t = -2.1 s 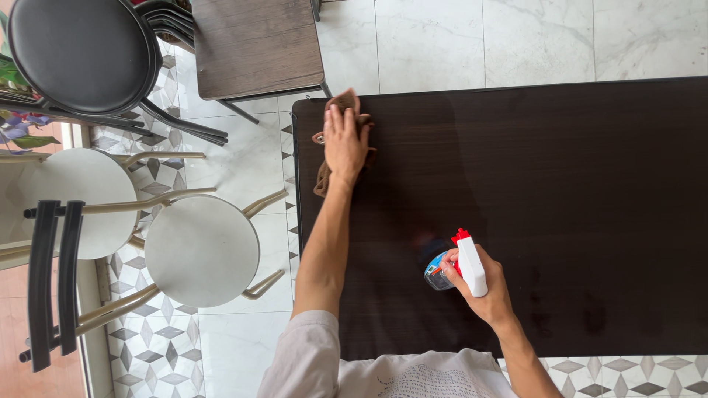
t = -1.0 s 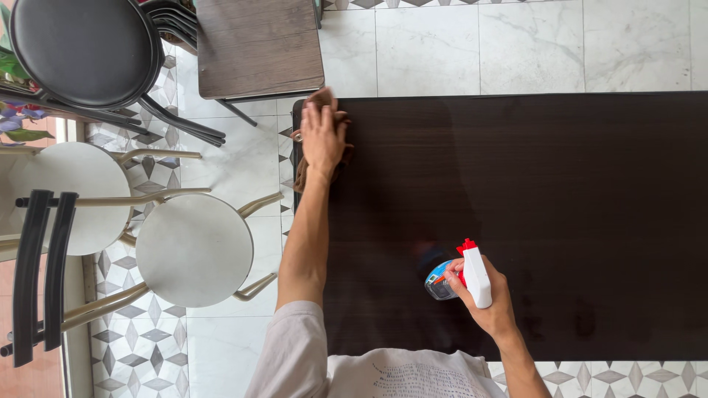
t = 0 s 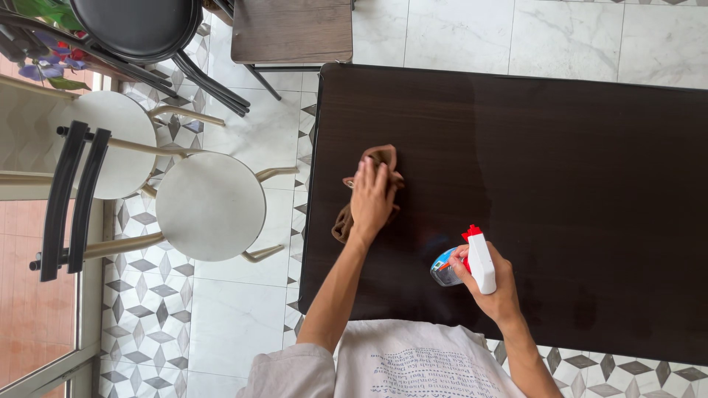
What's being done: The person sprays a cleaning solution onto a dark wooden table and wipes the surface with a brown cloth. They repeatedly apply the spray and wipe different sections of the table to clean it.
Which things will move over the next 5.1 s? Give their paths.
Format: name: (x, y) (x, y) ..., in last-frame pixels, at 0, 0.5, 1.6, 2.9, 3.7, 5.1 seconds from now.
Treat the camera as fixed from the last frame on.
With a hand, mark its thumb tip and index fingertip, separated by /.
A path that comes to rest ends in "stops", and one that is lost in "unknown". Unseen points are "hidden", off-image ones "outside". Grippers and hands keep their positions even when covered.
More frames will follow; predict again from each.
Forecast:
brown cloth: (368, 190) (325, 184) (355, 241) (314, 246) (341, 270) (385, 273)
spray bottle with white and red trigger head: (467, 262) (469, 272) (468, 284) (478, 307) (529, 322) (506, 328)
left hand: (391, 184)/(380, 161) (341, 170)/(320, 156) (374, 230)/(355, 212) (325, 234)/(301, 225) (339, 258)/(329, 240) (388, 254)/(382, 231)
right hand: (454, 260)/(462, 255) (456, 271)/(464, 266) (453, 285)/(462, 279) (461, 308)/(471, 302) (511, 314)/(531, 286) (493, 306)/(490, 303)

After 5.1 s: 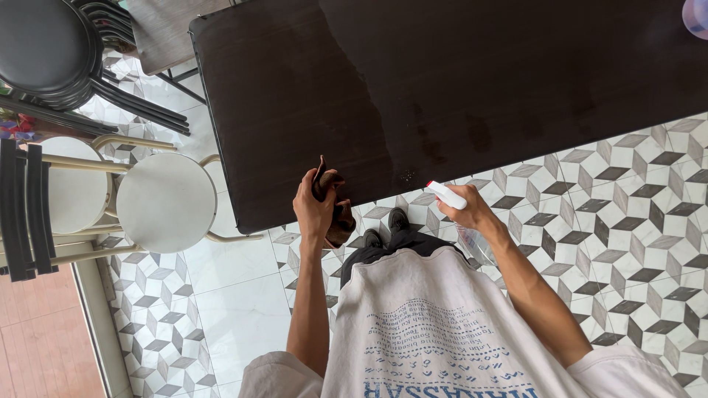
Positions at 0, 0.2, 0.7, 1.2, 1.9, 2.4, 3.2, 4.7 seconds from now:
brown cloth: (333, 206) (334, 206) (349, 204) (370, 172) (356, 174) (366, 172) (371, 174) (382, 192)
spray bottle with white and red trigger head: (461, 218) (464, 214) (467, 209) (480, 206) (482, 202) (487, 207) (494, 200) (468, 160)
left hand: (329, 187)/(317, 169) (332, 187)/(318, 169) (350, 186)/(340, 171) (385, 143)/(368, 144) (382, 150)/(377, 143) (402, 154)/(400, 145) (401, 156)/(401, 145) (413, 176)/(414, 166)
right hand: (442, 202)/(442, 203) (443, 195)/(440, 192) (446, 188)/(443, 184) (467, 189)/(461, 175) (471, 183)/(464, 174) (473, 191)/(467, 180) (480, 188)/(474, 177) (444, 164)/(458, 144)

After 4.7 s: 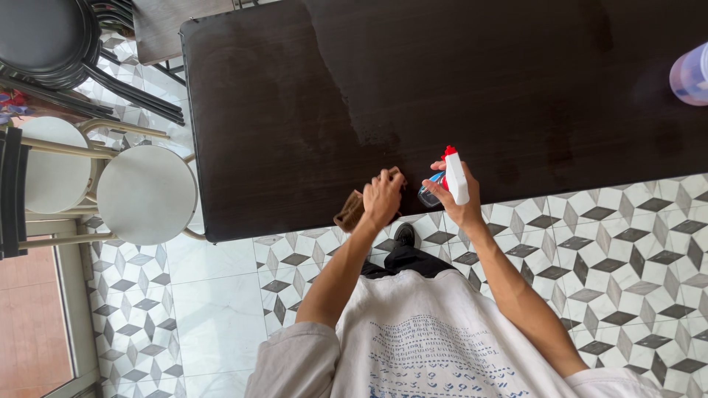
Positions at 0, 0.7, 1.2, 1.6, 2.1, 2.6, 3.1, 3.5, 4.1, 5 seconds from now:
brown cloth: (364, 202) (360, 205) (343, 221) (360, 226) (343, 209) (335, 223) (353, 230) (342, 203) (331, 203) (360, 208)
left hand: (396, 190)/(398, 180) (386, 182)/(386, 174) (366, 200)/(367, 191) (397, 205)/(394, 199) (370, 180)/(370, 175) (363, 200)/(364, 194) (383, 214)/(386, 205) (372, 175)/(371, 168) (364, 183)/(364, 176) (388, 182)/(386, 179)

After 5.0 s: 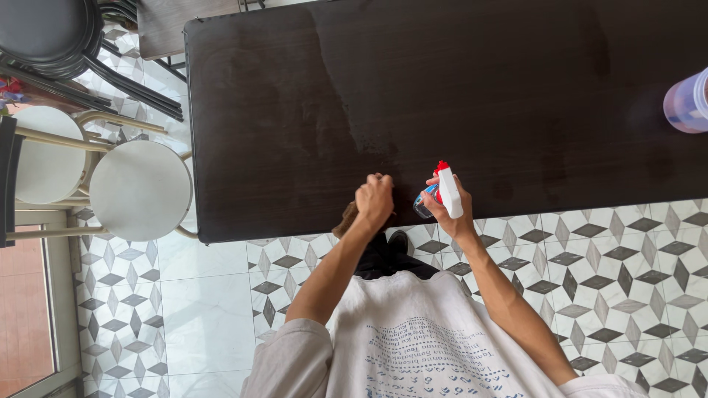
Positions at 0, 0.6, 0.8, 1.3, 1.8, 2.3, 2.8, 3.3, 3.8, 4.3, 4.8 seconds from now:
brown cloth: (357, 212) (357, 240) (357, 237) (344, 234) (338, 234) (338, 227) (343, 201) (375, 183) (348, 175) (366, 193) (349, 201)
spray bottle with white and red trigger head: (440, 195) (438, 198) (436, 194) (429, 197) (424, 195) (429, 186) (454, 172) (469, 166) (465, 165) (457, 162) (458, 163)
left hand: (386, 188)/(384, 184) (371, 218)/(368, 209) (364, 214)/(358, 206) (344, 206)/(335, 205) (336, 207)/(328, 207) (338, 198)/(331, 197) (370, 177)/(369, 164) (406, 170)/(405, 164) (373, 154)/(371, 149) (393, 168)/(392, 158) (374, 174)/(371, 172)
right hand: (423, 194)/(431, 181) (423, 192)/(429, 166) (419, 181)/(420, 163) (404, 174)/(404, 175) (398, 171)/(399, 176) (403, 160)/(403, 161) (440, 153)/(438, 138) (459, 152)/(463, 134) (454, 154)/(460, 134) (439, 155)/(447, 134) (443, 160)/(451, 135)

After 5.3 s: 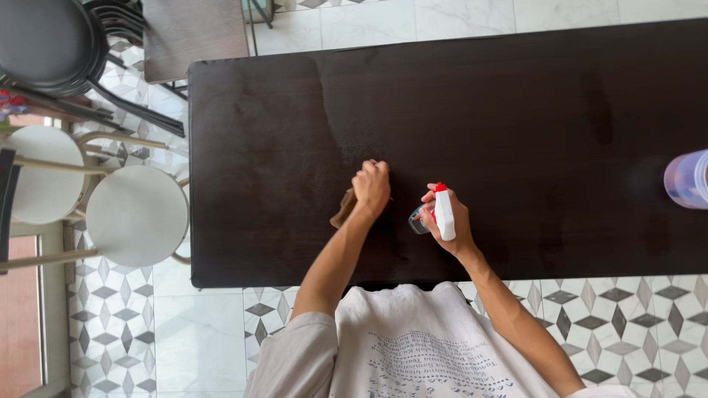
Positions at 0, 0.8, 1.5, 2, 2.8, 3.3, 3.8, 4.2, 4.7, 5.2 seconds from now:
brown cloth: (354, 199) (361, 197) (352, 196) (338, 182) (333, 174) (355, 172) (338, 179) (341, 162) (348, 166) (334, 176)
left hand: (378, 174)/(378, 170) (388, 171)/(386, 168) (379, 172)/(377, 168) (361, 153)/(359, 155) (357, 144)/(354, 145) (381, 148)/(379, 143) (361, 152)/(359, 151) (363, 133)/(360, 134) (374, 139)/(374, 134) (358, 147)/(357, 146)

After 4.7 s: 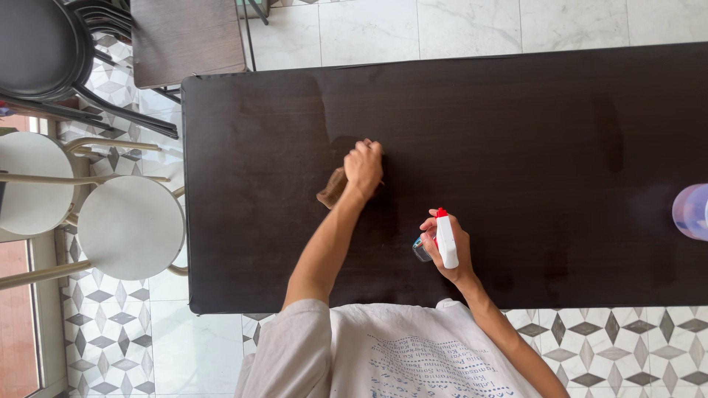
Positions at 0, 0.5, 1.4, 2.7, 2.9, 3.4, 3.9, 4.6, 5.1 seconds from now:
brown cloth: (344, 181) (329, 192) (344, 197) (340, 183) (345, 180) (337, 199) (338, 228) (340, 256) (340, 242)
spray bottle with white and red trigger head: (438, 241) (439, 241) (441, 243) (439, 239) (439, 240) (440, 241) (435, 243) (434, 252) (454, 265)
left hand: (372, 154)/(371, 148) (355, 163)/(354, 161) (371, 172)/(371, 166) (363, 158)/(360, 153) (373, 154)/(370, 147) (363, 168)/(360, 167) (371, 207)/(371, 204) (373, 240)/(374, 234) (374, 224)/(375, 217)
right hand: (423, 235)/(431, 213) (425, 235)/(433, 212) (425, 235)/(433, 213) (425, 233)/(433, 211) (425, 234)/(433, 212) (425, 234)/(434, 212) (419, 237)/(429, 214) (420, 244)/(430, 226) (445, 252)/(458, 231)

